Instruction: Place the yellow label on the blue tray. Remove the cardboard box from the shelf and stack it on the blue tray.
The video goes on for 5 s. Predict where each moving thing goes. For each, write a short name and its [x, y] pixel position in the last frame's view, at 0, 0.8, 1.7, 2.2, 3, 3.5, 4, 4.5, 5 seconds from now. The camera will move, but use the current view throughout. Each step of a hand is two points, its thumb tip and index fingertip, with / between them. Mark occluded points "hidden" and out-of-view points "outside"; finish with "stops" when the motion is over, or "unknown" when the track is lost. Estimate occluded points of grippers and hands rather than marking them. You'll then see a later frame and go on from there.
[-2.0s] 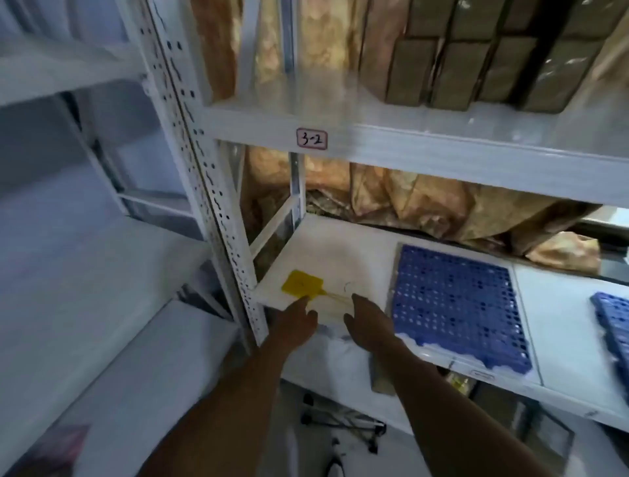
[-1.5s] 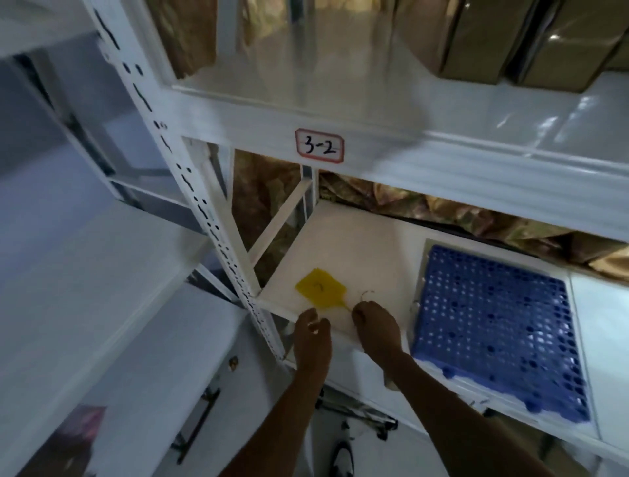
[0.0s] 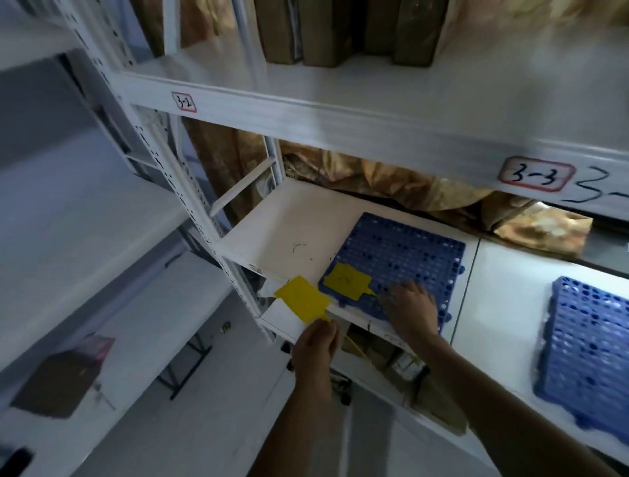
yellow plastic label tag: [303, 298] [571, 384] [598, 399] stops
pair of small cardboard boxes: outside outside outside outside outside outside [433, 200] outside [594, 321]
left hand: [333, 330]/[333, 325] [622, 455]/[614, 440] [494, 344]/[486, 345] [231, 135]/[247, 127] outside outside [292, 266]/[302, 205] [604, 467]/[606, 444] [602, 309]/[591, 299]
right hand: [385, 295]/[388, 293] outside outside/[627, 359] [296, 174]/[336, 166] outside outside [329, 323]/[409, 304] outside outside

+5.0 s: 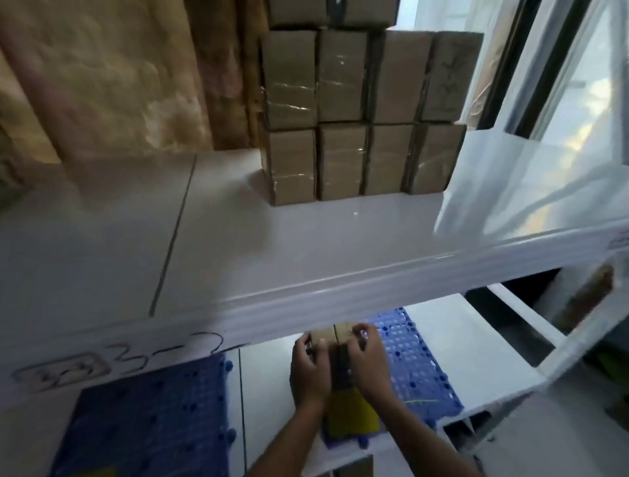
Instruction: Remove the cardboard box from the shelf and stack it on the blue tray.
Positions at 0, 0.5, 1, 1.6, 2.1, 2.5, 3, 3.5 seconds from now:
pair of small cardboard boxes: [331, 344] [336, 327] stops
pair of small cardboard boxes: outside outside outside outside outside hidden outside [423, 348]
left hand: [320, 342]/[314, 336] [311, 348]/[301, 345] outside outside outside unknown
right hand: [351, 345]/[352, 332] [364, 343]/[360, 333] outside outside outside unknown

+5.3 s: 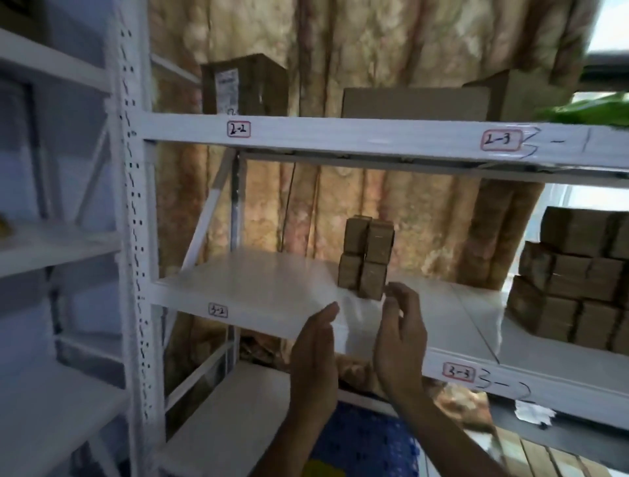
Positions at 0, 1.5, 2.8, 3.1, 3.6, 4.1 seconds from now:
pair of small cardboard boxes: [369, 238] [375, 207] outside outside [546, 471] outside
left hand: [324, 334]/[330, 311] [363, 231]/[355, 202] outside outside [547, 444]/[518, 432] [509, 448]/[510, 454]
right hand: [393, 295]/[386, 282] [385, 231]/[397, 213] outside outside [564, 459]/[573, 453] outside

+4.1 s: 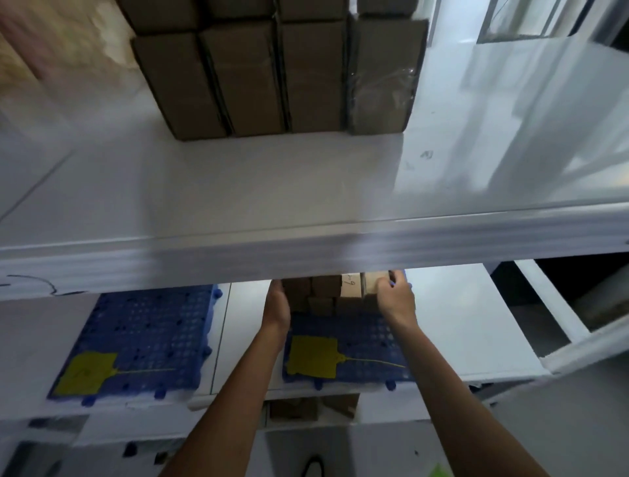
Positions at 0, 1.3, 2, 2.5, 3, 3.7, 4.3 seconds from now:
pair of small cardboard boxes: [311, 286] [313, 266] stops
pair of small cardboard boxes: outside outside outside outside outside outside [425, 288]
left hand: [278, 273]/[292, 272] outside outside outside outside outside [399, 318]/[391, 304]
right hand: [384, 279]/[386, 271] [95, 433]/[125, 390] outside outside outside outside [414, 319]/[440, 298]

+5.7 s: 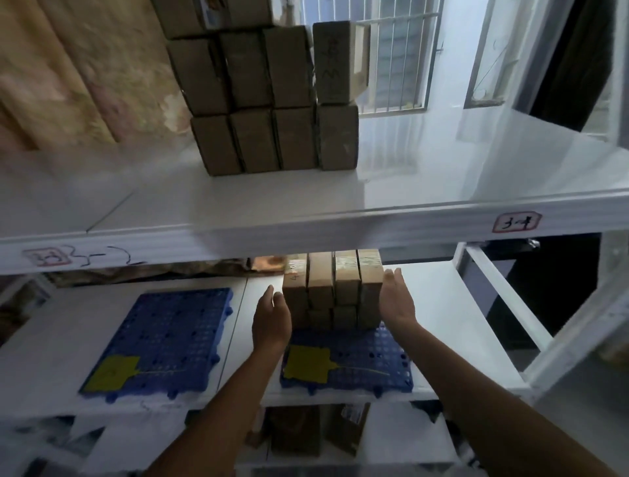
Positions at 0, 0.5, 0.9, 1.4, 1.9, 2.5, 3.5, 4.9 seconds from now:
pair of small cardboard boxes: [221, 16] [221, 16] [221, 16] [221, 16] outside outside [13, 412] [138, 307]
right hand: [390, 271]/[391, 273] [351, 300]/[353, 296] [184, 359]/[217, 320] outside outside outside outside [123, 315]/[147, 309]

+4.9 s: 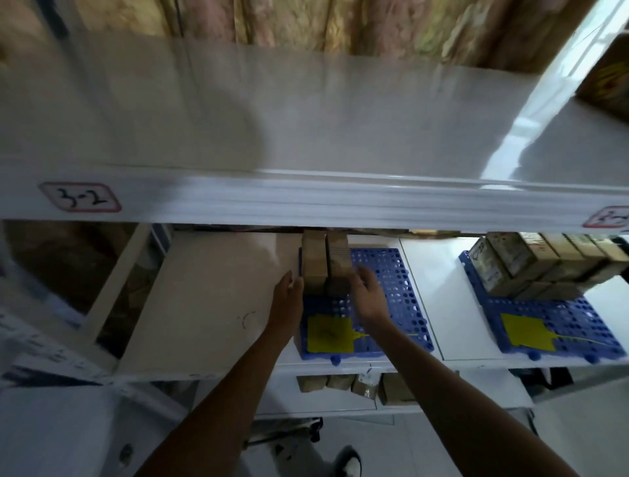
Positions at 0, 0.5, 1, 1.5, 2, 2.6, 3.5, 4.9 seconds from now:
pair of small cardboard boxes: outside outside outside outside outside outside outside [392, 284]
left hand: [298, 279]/[292, 272] [349, 267]/[358, 269] outside outside outside outside outside [397, 315]/[368, 290]
right hand: [352, 273]/[359, 266] [434, 269]/[420, 265] outside outside outside outside outside [417, 301]/[420, 288]

